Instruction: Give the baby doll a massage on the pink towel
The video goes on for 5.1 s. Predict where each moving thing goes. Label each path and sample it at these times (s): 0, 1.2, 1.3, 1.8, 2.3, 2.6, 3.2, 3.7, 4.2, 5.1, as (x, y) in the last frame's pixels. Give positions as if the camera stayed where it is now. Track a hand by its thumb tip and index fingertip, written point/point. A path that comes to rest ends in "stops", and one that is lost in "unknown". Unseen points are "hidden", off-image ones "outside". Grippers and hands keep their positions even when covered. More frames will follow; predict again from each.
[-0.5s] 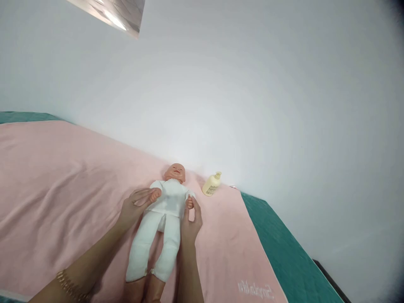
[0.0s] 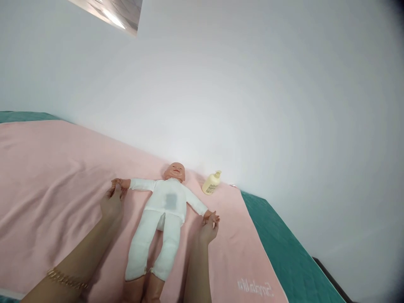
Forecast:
right hand: (214, 214)/(215, 214) (176, 209)/(172, 199) (178, 210)/(176, 199) (206, 210)/(212, 208) (209, 214)/(212, 213) (205, 209)/(212, 206) (178, 207)/(174, 198) (194, 209)/(202, 203) (208, 216)/(208, 214) (179, 209)/(180, 199)

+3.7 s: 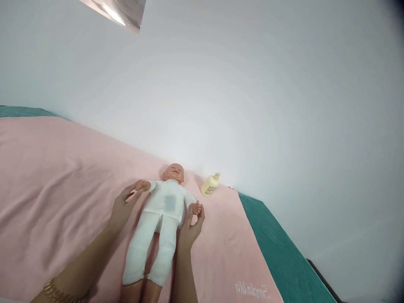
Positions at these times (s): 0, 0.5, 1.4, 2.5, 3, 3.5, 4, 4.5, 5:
left hand: (142, 189)/(143, 184) (115, 185)/(121, 182) (160, 205)/(163, 195) (115, 188)/(116, 188) (126, 182)/(133, 180) (160, 205)/(163, 195) (153, 195)/(153, 187) (114, 187)/(121, 187) (120, 183)/(129, 183)
right hand: (193, 210)/(201, 205) (206, 217)/(206, 216) (178, 210)/(179, 201) unknown

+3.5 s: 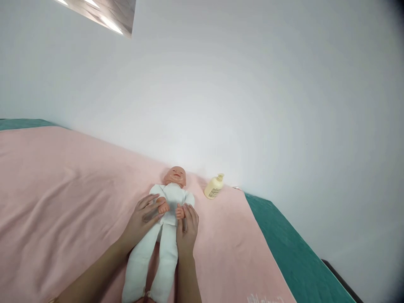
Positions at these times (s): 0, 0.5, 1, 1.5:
left hand: (160, 212)/(163, 202) (152, 202)/(153, 193) (112, 196)/(120, 195) (118, 191)/(128, 190)
right hand: (182, 217)/(181, 207) (196, 215)/(201, 208) (212, 221)/(215, 216) (210, 218)/(213, 216)

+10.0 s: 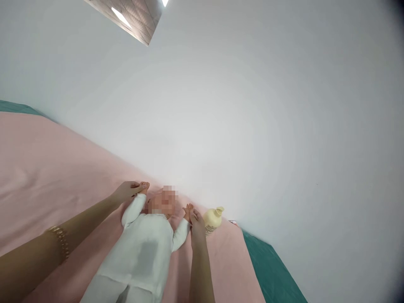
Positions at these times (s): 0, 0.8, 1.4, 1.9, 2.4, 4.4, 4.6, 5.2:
left hand: (149, 186)/(138, 192) (85, 246)/(78, 229) unknown
right hand: (192, 205)/(190, 205) outside/(196, 290) outside/(200, 291) (205, 227)/(207, 218) (185, 207)/(185, 206) (192, 294)/(201, 277) (202, 272)/(206, 257) (195, 209)/(192, 206)

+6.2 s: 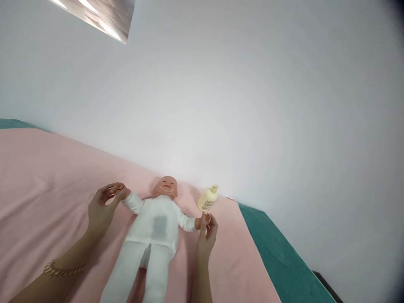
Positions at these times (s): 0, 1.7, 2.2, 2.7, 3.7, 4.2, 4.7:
left hand: (124, 191)/(117, 185) (95, 200)/(97, 196) (97, 199)/(99, 201) (102, 201)/(97, 199) (101, 200)/(96, 200) (94, 198)/(96, 199) (98, 200)/(97, 197)
right hand: (205, 218)/(208, 215) (208, 231)/(208, 226) (210, 230)/(207, 227) stops

